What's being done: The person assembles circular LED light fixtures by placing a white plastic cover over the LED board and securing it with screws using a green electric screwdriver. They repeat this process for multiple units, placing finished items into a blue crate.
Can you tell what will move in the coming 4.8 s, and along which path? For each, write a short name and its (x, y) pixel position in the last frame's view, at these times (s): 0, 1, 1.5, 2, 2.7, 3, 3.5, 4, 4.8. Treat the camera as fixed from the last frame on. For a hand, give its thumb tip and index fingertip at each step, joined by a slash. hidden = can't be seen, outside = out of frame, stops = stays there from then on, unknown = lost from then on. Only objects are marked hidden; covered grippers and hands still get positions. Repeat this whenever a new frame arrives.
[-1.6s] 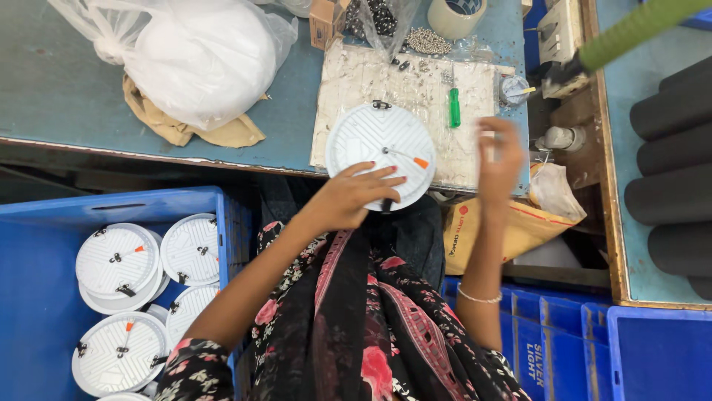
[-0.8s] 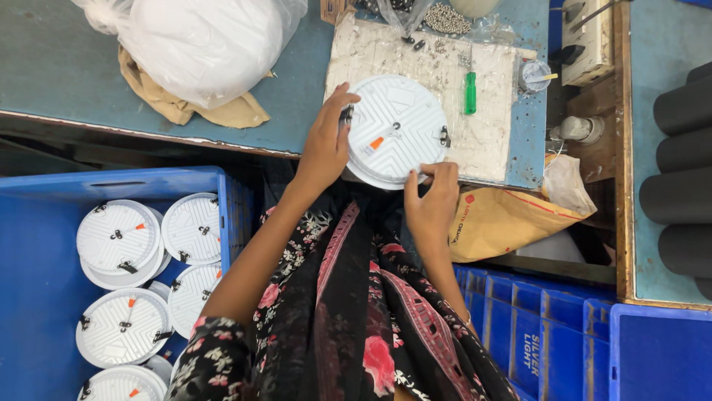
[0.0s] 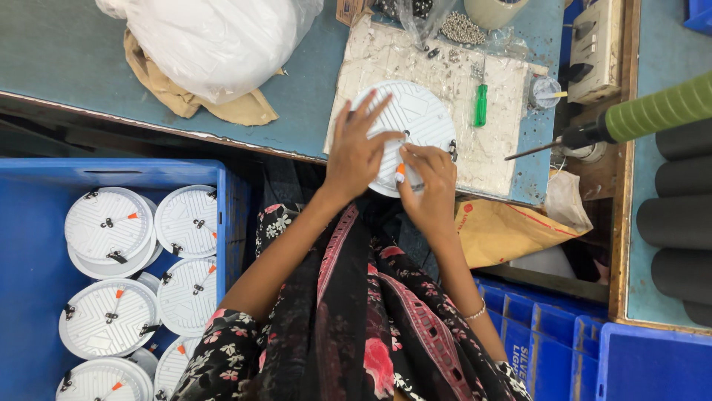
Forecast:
green electric screwdriver: (656, 114) (656, 114) (656, 114) (656, 114) (656, 114) (656, 114) (656, 114) (602, 77) (564, 64)
small black cable clip: hidden (444, 64) (405, 136) (403, 138) (407, 141) stops
left hand: (383, 145)/(400, 137) (390, 156)/(402, 152) (389, 155)/(400, 153) (378, 144)/(392, 130) (401, 144)/(403, 136) stops
right hand: (403, 176)/(404, 153) (446, 72)/(446, 65) (414, 143)/(414, 135) (413, 147)/(411, 140) (420, 157)/(408, 145) (422, 155)/(410, 139) (698, 71)/(683, 43) outside/(619, 41) (641, 93)/(552, 45)

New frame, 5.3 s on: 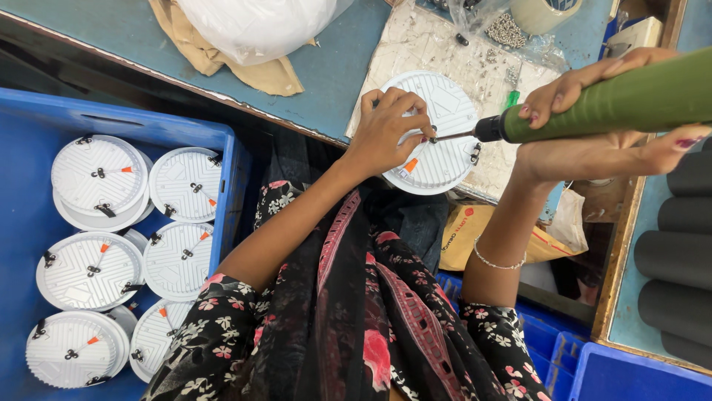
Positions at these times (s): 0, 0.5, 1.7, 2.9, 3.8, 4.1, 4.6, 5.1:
green electric screwdriver: (612, 100) (625, 96) (614, 95) (627, 75) (629, 73) (636, 72) (622, 63) (613, 64)
right hand: (694, 159)/(605, 75) (697, 138)/(611, 64) (693, 146)/(602, 74) (684, 101)/(587, 53) (670, 112)/(579, 51) (677, 109)/(584, 49) (658, 96)/(569, 32) (638, 100)/(558, 28)

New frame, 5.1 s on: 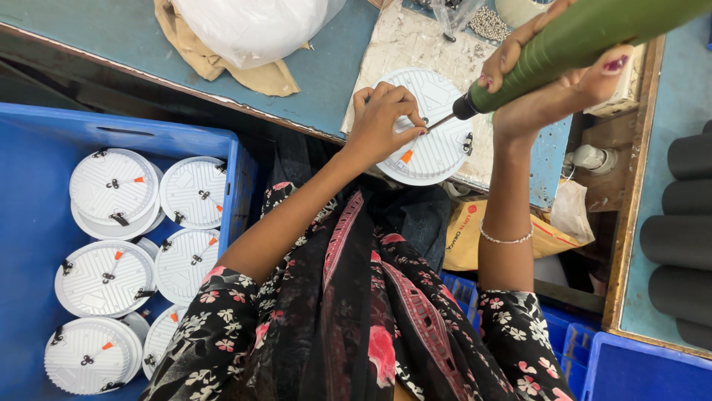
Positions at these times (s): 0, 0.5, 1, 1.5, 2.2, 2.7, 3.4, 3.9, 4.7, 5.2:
round white LED light fixture: (417, 126) (416, 129) (416, 128) (416, 127) (416, 127) (413, 128) (415, 128) (417, 126) (413, 134) (263, 123)
green electric screwdriver: (570, 40) (604, 45) (587, 42) (587, 46) (577, 47) (566, 41) (605, 58) (605, 54) (623, 48) hidden
left hand: (423, 136)/(416, 129) (417, 138)/(418, 130) (414, 138)/(415, 129) (415, 138)/(416, 129) (397, 98)/(405, 78) (386, 86)/(400, 64) (389, 83)/(402, 73) (389, 82)/(402, 74) (385, 174)/(409, 152) (263, 110)/(238, 76)
right hand: (612, 82)/(534, 21) (664, 91)/(575, 21) (646, 81)/(552, 26) (652, 81)/(560, 30) (528, 49)/(535, 38) (522, 43)/(528, 28) (560, 50)/(568, 46) (552, 56)/(563, 40) (613, 37)/(597, 32) (547, 113)/(568, 103)

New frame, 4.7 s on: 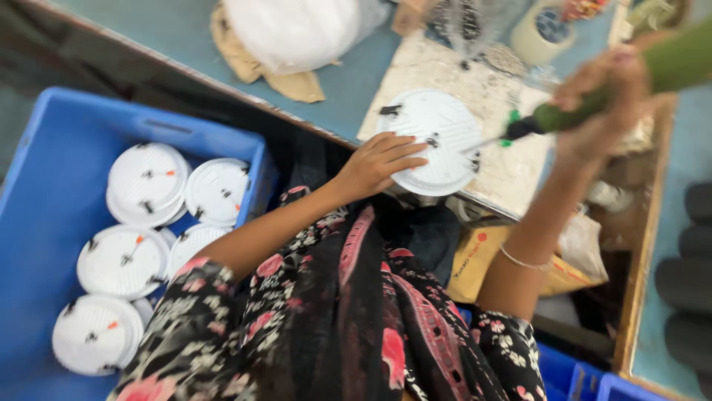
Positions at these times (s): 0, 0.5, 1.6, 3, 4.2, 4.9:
round white LED light fixture: (429, 141) (269, 123) (203, 192) hidden (199, 184) (199, 184)
round white LED light fixture: hidden hidden hidden outside (442, 129) (427, 163)
green electric screwdriver: (634, 78) hidden outside stops
left hand: (400, 181)/(425, 161) (297, 102)/(280, 72) (214, 230)/(203, 211) outside (370, 155)/(368, 94) (397, 130)/(397, 90)
right hand: (623, 66)/(609, 62) (561, 136)/(581, 128) (432, 143)/(435, 136) (451, 132)/(452, 133) (469, 169)/(493, 138) (431, 224)/(420, 185)

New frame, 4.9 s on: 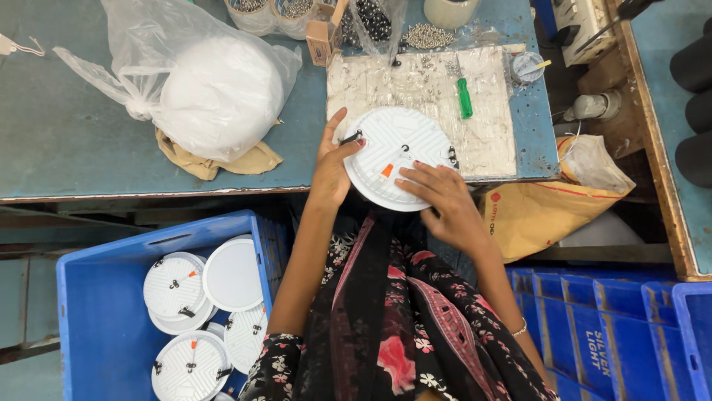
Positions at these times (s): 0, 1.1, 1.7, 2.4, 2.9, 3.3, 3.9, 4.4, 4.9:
green electric screwdriver: (634, 8) (634, 8) (634, 8) (634, 8) (634, 8) (634, 8) (634, 8) (634, 8) (569, 5)
small black cable clip: hidden hidden hidden (412, 70) (402, 145) (398, 145) (404, 151) stops
left hand: (361, 144)/(345, 111) (366, 129)/(373, 119) (389, 166)/(410, 148) (390, 166)/(403, 158) (389, 170)/(402, 162) (385, 170)/(397, 162) (399, 155)/(405, 147) (401, 157)/(405, 147) (397, 152)/(404, 149)
right hand: (430, 206)/(399, 181) (411, 170)/(402, 155) (422, 130)/(415, 132) (421, 69)/(419, 71) (413, 150)/(411, 140) (413, 153)/(406, 147) (417, 162)/(408, 154) (416, 171)/(410, 153) outside

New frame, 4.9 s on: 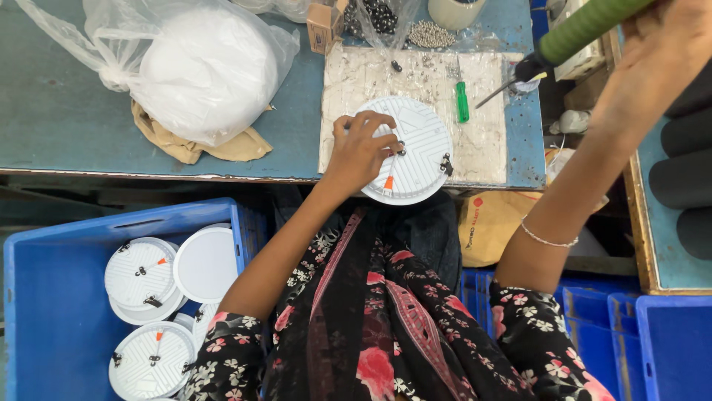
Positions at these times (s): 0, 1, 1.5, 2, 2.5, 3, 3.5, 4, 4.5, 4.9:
green electric screwdriver: (584, 28) (468, 45) (471, 53) (450, 60) (431, 67) (410, 79) (437, 85) (437, 74) (414, 72) (419, 92)
left hand: (389, 153)/(397, 151) (384, 150)/(392, 147) (389, 152)/(393, 145) (389, 157)/(389, 149) (365, 138)/(373, 122) (357, 127)/(367, 104) (356, 128)/(369, 116) stops
right hand: (679, 6)/(645, 9) (564, 74)/(485, 41) (546, 58)/(461, 47) (546, 63)/(457, 50) (513, 76)/(433, 62) (512, 65)/(425, 56) (556, 62)/(462, 54) (570, 67)/(467, 53) (545, 87)/(448, 61) (508, 80)/(425, 70)

